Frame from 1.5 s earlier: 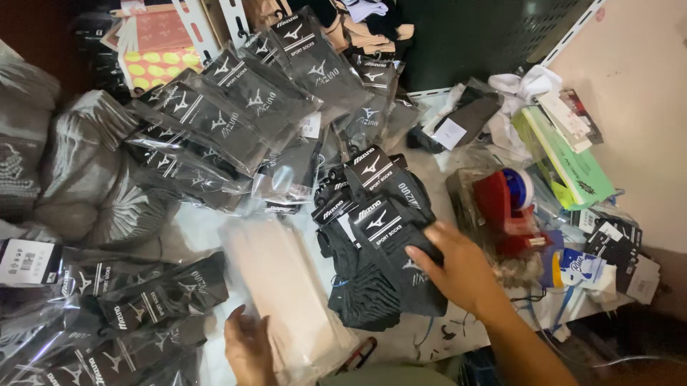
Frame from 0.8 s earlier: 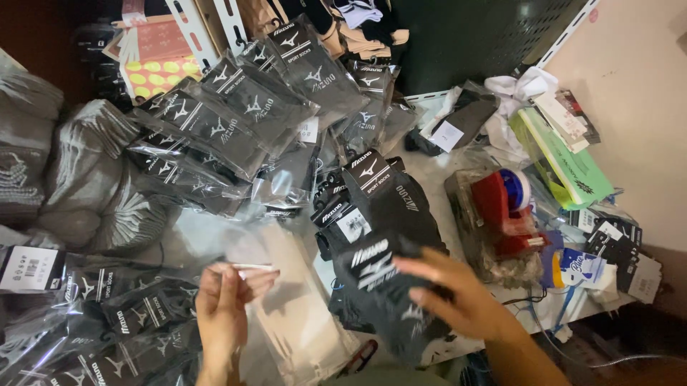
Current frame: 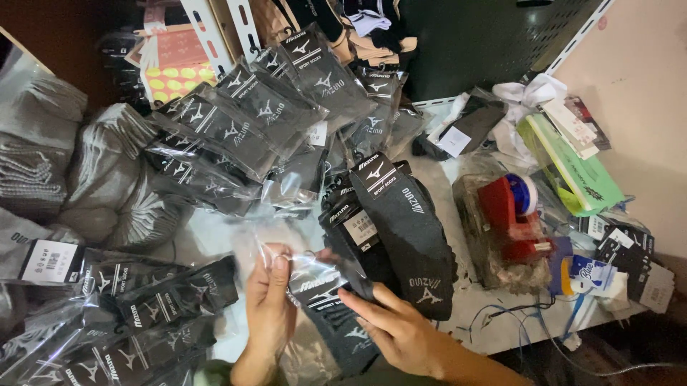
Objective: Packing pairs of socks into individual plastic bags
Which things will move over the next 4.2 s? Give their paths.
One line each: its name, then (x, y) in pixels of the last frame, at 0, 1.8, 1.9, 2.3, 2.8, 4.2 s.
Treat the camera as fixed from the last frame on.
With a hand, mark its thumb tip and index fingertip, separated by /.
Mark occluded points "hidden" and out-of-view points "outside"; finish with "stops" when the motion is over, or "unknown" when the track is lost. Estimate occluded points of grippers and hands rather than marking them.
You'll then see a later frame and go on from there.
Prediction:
black Mizuno sock pair: (343, 318) (327, 259) (321, 293) (312, 314) (340, 328) (345, 303)
clear plastic bag: (301, 268) (315, 266) (316, 306) (310, 324) (338, 334) (342, 291)
left hand: (283, 261)/(293, 261) (256, 299)/(278, 294) (251, 281)/(262, 281) (302, 284)/(307, 270) (348, 321)/(347, 290) (286, 285)/(303, 292)
right hand: (365, 321)/(341, 293) (361, 351)/(348, 351) (357, 376)/(353, 368) (316, 331)/(308, 312) (351, 292)/(363, 275) (517, 224)/(507, 219)

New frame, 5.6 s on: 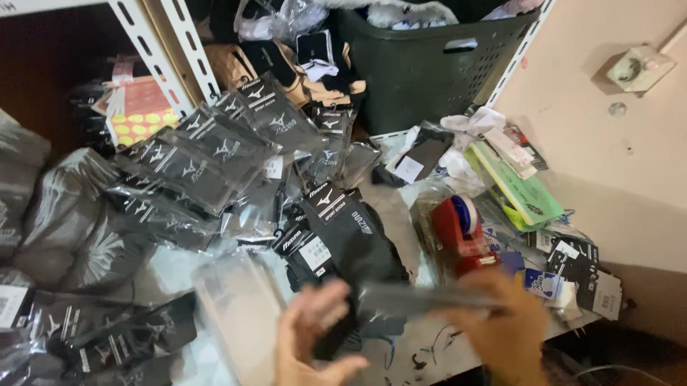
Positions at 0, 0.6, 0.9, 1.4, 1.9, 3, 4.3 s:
black Mizuno sock pair: (419, 300) (397, 167) stops
black Mizuno sock pair: (354, 241) (354, 241) (357, 250) (353, 272) (355, 277) (352, 275) (298, 336)
clear plastic bag: (413, 300) (397, 172) stops
clear plastic bag: hidden (251, 327) (251, 327) (254, 330) (254, 337) (248, 321) (277, 270)
left hand: (363, 361)/(307, 286) (236, 353)/(214, 350) (214, 357)/(213, 362) (249, 347)/(247, 352) (251, 349)/(250, 353) (243, 315)/(256, 314) (259, 299)/(281, 271)
right hand: (434, 305)/(454, 285) (398, 338)/(378, 320) (385, 312)/(374, 300) (374, 286)/(365, 236) (376, 267)/(371, 248) (361, 270)/(359, 257) (314, 335)/(307, 289)

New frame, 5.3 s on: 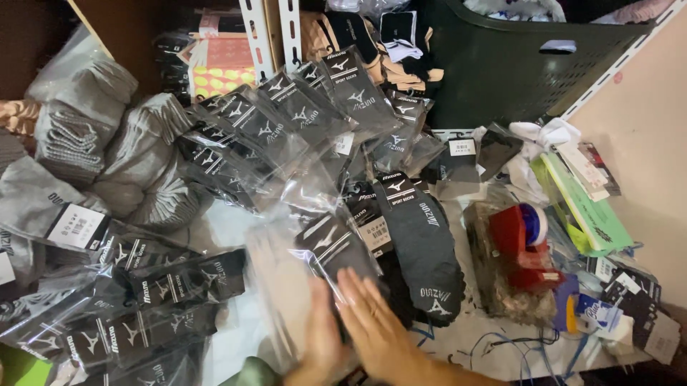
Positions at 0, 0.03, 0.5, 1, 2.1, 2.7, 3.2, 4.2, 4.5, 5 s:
black Mizuno sock pair: (341, 263) (346, 254) (333, 266) (326, 288) (378, 263) (429, 355) (404, 348) (495, 303) (457, 135) (443, 156)
clear plastic bag: (325, 236) (331, 234) (333, 277) (324, 303) (378, 285) (421, 343) (400, 334) (486, 299) (456, 140) (443, 159)
left hand: (321, 285)/(336, 265) (334, 291)/(338, 265) (323, 280)/(359, 263) (283, 250)/(296, 248) (390, 313)/(386, 297) (404, 303)/(421, 291) (369, 289)/(388, 302) (405, 355)/(363, 256) (290, 282)/(274, 277) (246, 300)/(244, 304)
right hand: (354, 319)/(340, 283) (356, 307)/(345, 271) (351, 323)/(337, 288) (361, 378)/(354, 362) (448, 332)/(440, 282) (468, 305)/(464, 288) (542, 259)/(540, 257) (512, 318)/(526, 306) (473, 288)/(463, 278) (442, 287)/(430, 275)

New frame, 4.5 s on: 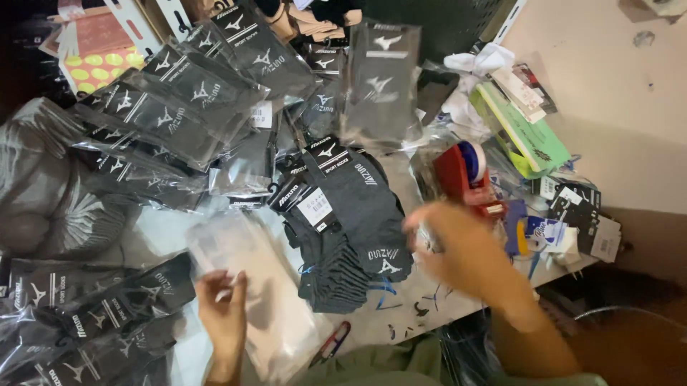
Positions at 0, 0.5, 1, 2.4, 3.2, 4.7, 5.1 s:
black Mizuno sock pair: (381, 84) (378, 108) stops
black Mizuno sock pair: (363, 209) (360, 198) (365, 211) (357, 197) (318, 260) (266, 220) (317, 233)
clear plastic bag: (381, 89) (378, 112) stops
clear plastic bag: (255, 289) (255, 289) (254, 294) (249, 259) (250, 206) (273, 228) (321, 235)
left hand: (243, 276)/(225, 275) (207, 303)/(207, 306) (232, 293)/(229, 301) (249, 253)/(253, 257) (238, 197)/(253, 181) (267, 239)/(297, 225) (250, 234)/(285, 219)
right hand: (418, 243)/(407, 235) (393, 246)/(378, 238) (410, 279)/(371, 259) (355, 197)/(367, 180) (336, 257)/(340, 223) (295, 332)/(282, 270) (360, 293)/(359, 278)

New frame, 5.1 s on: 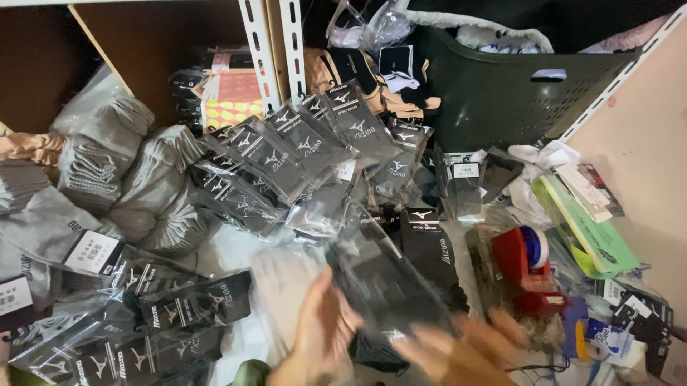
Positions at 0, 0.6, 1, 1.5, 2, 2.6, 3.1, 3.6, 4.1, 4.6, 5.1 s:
black Mizuno sock pair: (381, 284) (369, 341) (432, 318) (444, 336) (411, 372) (412, 369) (413, 370) (414, 366) (405, 360) (411, 365) (403, 356)
clear plastic bag: (381, 287) (372, 336) (435, 312) (460, 321) (431, 343) (436, 340) (435, 336) (436, 329) (425, 322) (432, 321) (426, 325)
left hand: (328, 271)/(358, 264) (373, 306)/(366, 280) (408, 359)/(403, 316) (387, 313)/(391, 294) (377, 303)/(396, 315) (380, 305)/(402, 317) (378, 307)/(401, 317) (377, 303)/(401, 313) (370, 302)/(393, 311) (394, 315)/(400, 310) (399, 363)/(366, 283)
right hand: (408, 355)/(410, 339) (385, 309)/(381, 282) (472, 262)/(472, 264) (479, 348)/(485, 328) (500, 282)/(496, 279) (544, 273)/(545, 273) (534, 271)/(534, 271) (564, 272)/(562, 276) (544, 269)/(543, 271) (537, 321)/(530, 325) (432, 350)/(436, 332)

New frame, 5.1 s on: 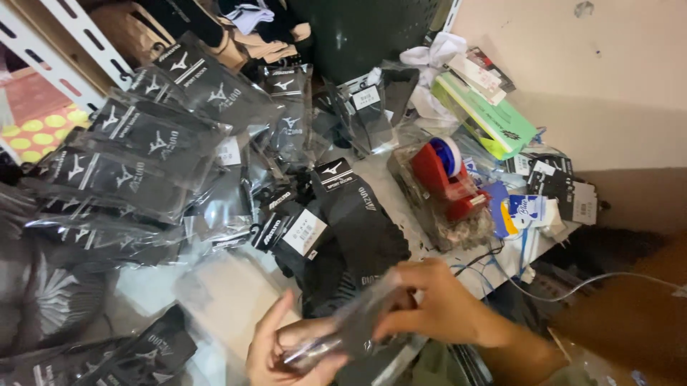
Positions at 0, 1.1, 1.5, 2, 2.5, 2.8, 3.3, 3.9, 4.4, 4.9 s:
black Mizuno sock pair: (360, 327) (336, 315) (326, 348) (341, 347) (351, 335) (365, 312) (380, 104) stops
black Mizuno sock pair: (357, 225) (357, 225) (357, 225) (357, 225) (357, 225) (357, 225) (357, 231) (363, 224) (362, 209) (385, 228)
clear plastic bag: (354, 327) (301, 331) (302, 343) (330, 327) (347, 313) (334, 317) (313, 129) stops
clear plastic bag: hidden hidden hidden hidden hidden (232, 318) (232, 318) (245, 332) (259, 326) (264, 317)
left hand: (350, 355)/(286, 290) (293, 318)/(291, 294) (266, 315)/(290, 319) (280, 325)/(313, 311) (338, 313)/(333, 305) (324, 360)/(278, 276) (260, 350)/(225, 357) (219, 352)/(223, 351) (228, 357)/(236, 365) (248, 350)/(256, 353)
right hand: (377, 330)/(378, 303) (319, 307)/(313, 288) (358, 276)/(343, 282) (478, 194)/(479, 194) (443, 265)/(439, 260) (377, 326)/(389, 306) (413, 302)/(360, 289) (400, 281)/(366, 268) (398, 244)/(375, 239) (387, 229)/(390, 240)

